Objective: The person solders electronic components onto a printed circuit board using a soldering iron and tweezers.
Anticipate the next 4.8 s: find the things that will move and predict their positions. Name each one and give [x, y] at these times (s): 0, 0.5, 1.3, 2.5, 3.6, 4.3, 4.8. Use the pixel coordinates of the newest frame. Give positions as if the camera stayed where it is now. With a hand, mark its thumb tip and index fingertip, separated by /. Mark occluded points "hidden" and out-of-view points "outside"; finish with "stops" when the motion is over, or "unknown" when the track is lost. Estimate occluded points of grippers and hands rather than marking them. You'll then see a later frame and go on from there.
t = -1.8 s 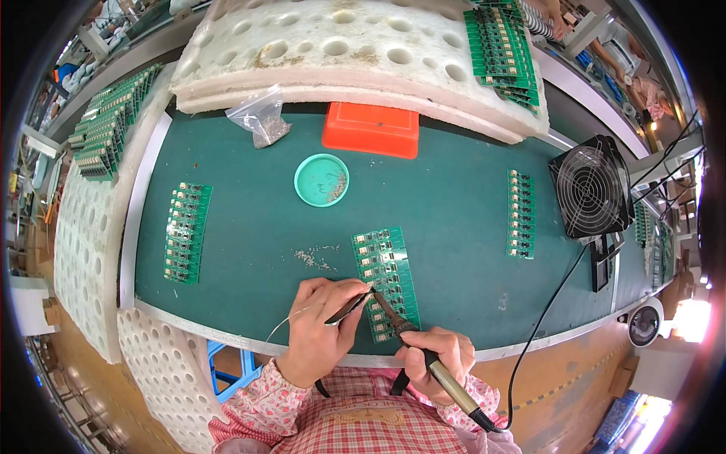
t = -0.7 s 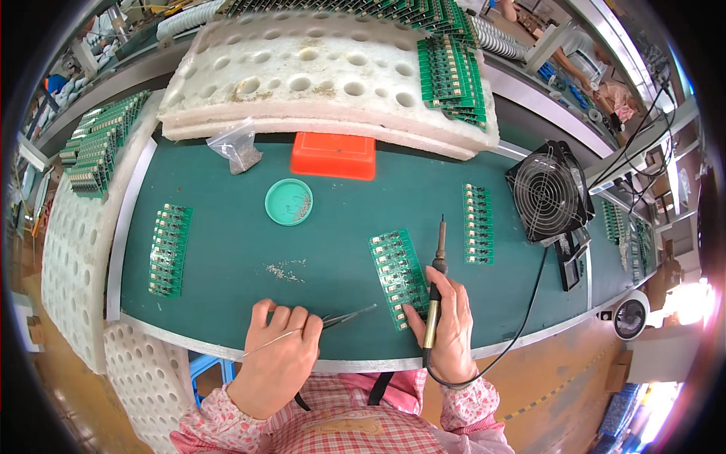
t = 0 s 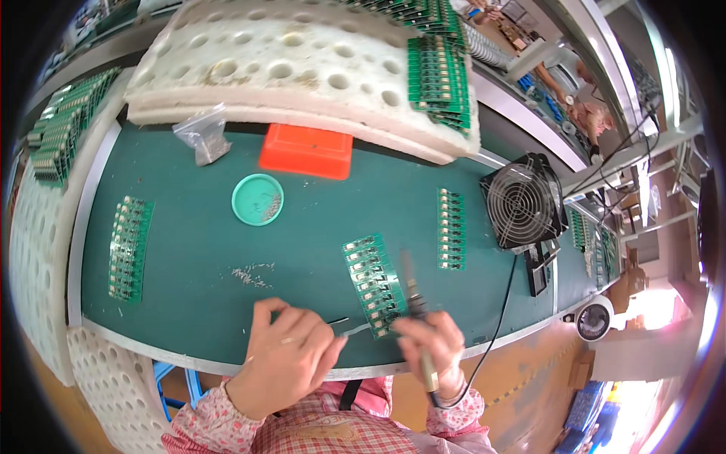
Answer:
soldering iron: [421, 335] [438, 351] [418, 352] [409, 314] [404, 361] [403, 300] [450, 349]
black tweezers: [335, 322] [269, 343] [269, 343] [269, 343] [269, 343] [269, 343] hidden
thin solder wire: [297, 344] [309, 324] [314, 325] [307, 328] [313, 334] [305, 334] [300, 337]
left hand: [337, 344]/[325, 344] [349, 317]/[342, 318] [351, 317]/[347, 315] [349, 321]/[343, 318] [351, 320]/[348, 316] [349, 326]/[343, 324] [342, 331]/[333, 330]
right hand: [403, 339]/[399, 324] [416, 337]/[423, 334] [393, 336]/[398, 331] [392, 320]/[399, 301] [386, 343]/[386, 339] [384, 304]/[388, 279] [438, 328]/[442, 324]

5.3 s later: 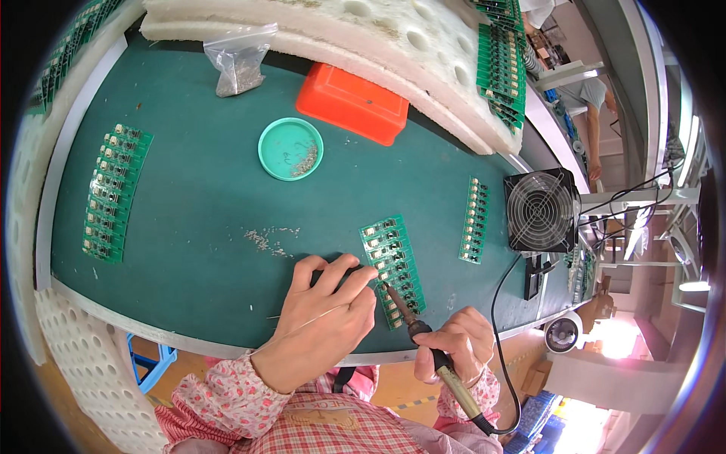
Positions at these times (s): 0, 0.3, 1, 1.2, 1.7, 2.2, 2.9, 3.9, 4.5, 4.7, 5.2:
soldering iron: [438, 358] [432, 356] [445, 362] [480, 334] [458, 338] [442, 334] [455, 343] [433, 350] [458, 330] [451, 327] [437, 333]
thin solder wire: [320, 316] [321, 316] [319, 315] [312, 313] [313, 299] [314, 300] [312, 300] [311, 299] [306, 286] stops
left hand: [362, 305]/[361, 300] [363, 306]/[362, 299] [361, 305]/[359, 300] [362, 304]/[360, 300] [363, 293]/[358, 290] [362, 294]/[358, 289] [360, 295]/[357, 290] [360, 293]/[357, 289] [359, 281]/[352, 281] [360, 281]/[354, 278] [358, 282]/[358, 273]
right hand: [422, 339]/[424, 337] [418, 336]/[422, 336] [426, 342]/[429, 341] [470, 319]/[471, 318] [436, 318]/[446, 314] [418, 314]/[432, 315] [426, 321]/[441, 322] [404, 325]/[417, 326] [434, 307]/[448, 305] [420, 302]/[438, 304] [408, 306]/[423, 308]

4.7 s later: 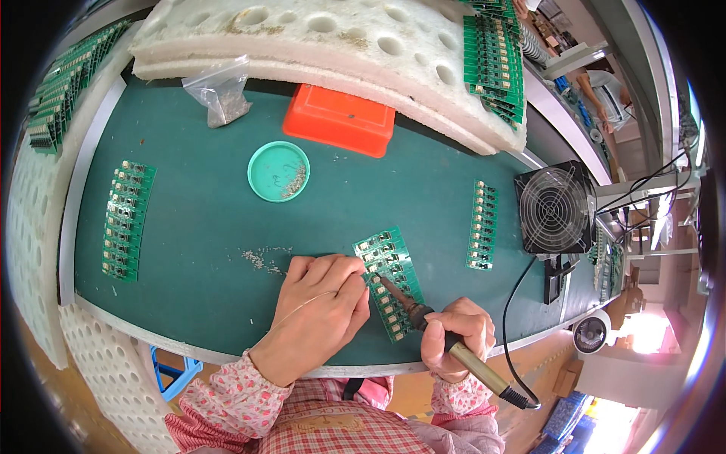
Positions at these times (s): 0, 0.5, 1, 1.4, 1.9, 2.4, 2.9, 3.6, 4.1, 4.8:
soldering iron: [449, 340] [434, 347] [431, 351] [464, 333] [458, 323] [454, 326] [459, 327] [452, 327] [509, 355] [575, 318]
green circuit board panel: [390, 283] [390, 283] [390, 283] [390, 283] [390, 283] [389, 283] [389, 283] [389, 283] [396, 282] [406, 295]
thin solder wire: [307, 301] [310, 305] [310, 304] [304, 304] [306, 299] [305, 300] [298, 291] [300, 293] [289, 281] [286, 288]
left hand: [360, 294]/[353, 292] [359, 296]/[357, 286] [359, 297]/[358, 286] [360, 296]/[356, 288] [355, 293]/[350, 296] [357, 292]/[351, 296] [356, 292]/[347, 298] [356, 292]/[348, 295] [352, 284]/[339, 292] [345, 290]/[334, 298]
right hand: [418, 315]/[436, 317] [406, 319]/[420, 321] [407, 327]/[421, 326] [434, 311]/[450, 313] [440, 304]/[446, 304] [427, 307]/[441, 310] [438, 306]/[449, 308] [425, 308]/[439, 311] [520, 342]/[515, 344] [575, 301]/[571, 299]

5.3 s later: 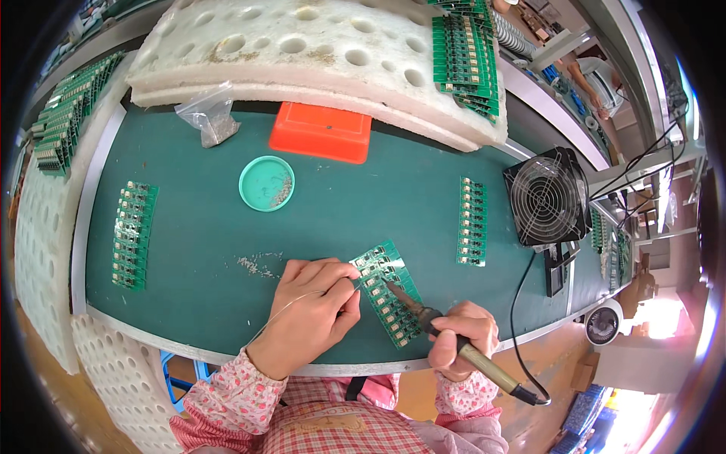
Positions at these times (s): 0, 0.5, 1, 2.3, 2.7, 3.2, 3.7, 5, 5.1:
soldering iron: [458, 343] [444, 334] [427, 346] [434, 339] [414, 352] [446, 342] [441, 329] [455, 328] [455, 328]
left hand: [351, 297]/[340, 303] [358, 295]/[356, 289] [358, 294]/[352, 294] [352, 290]/[341, 294] [352, 292]/[341, 294] [355, 292]/[344, 294] [353, 288]/[347, 286] [352, 286]/[353, 275] [352, 286]/[352, 278]
right hand: [438, 327]/[444, 319] [414, 316]/[424, 313] [403, 323]/[411, 321] [409, 319]/[418, 316] [393, 326]/[399, 323] [425, 326]/[436, 319] [410, 308]/[421, 304] [433, 314]/[440, 305] [429, 313]/[442, 306]

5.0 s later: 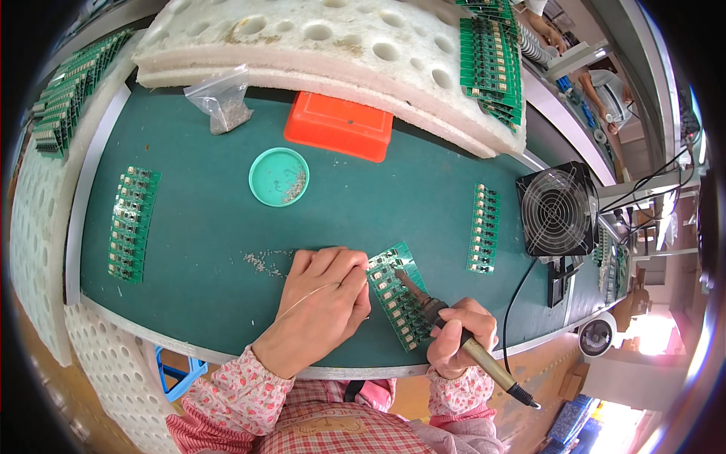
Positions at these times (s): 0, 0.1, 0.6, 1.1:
left hand: [360, 288]/[362, 277] [360, 288]/[361, 280] [360, 287]/[353, 290] [361, 286]/[354, 289]
right hand: [442, 322]/[449, 313] [438, 320]/[451, 313] [421, 314]/[435, 304] [428, 324]/[439, 317]

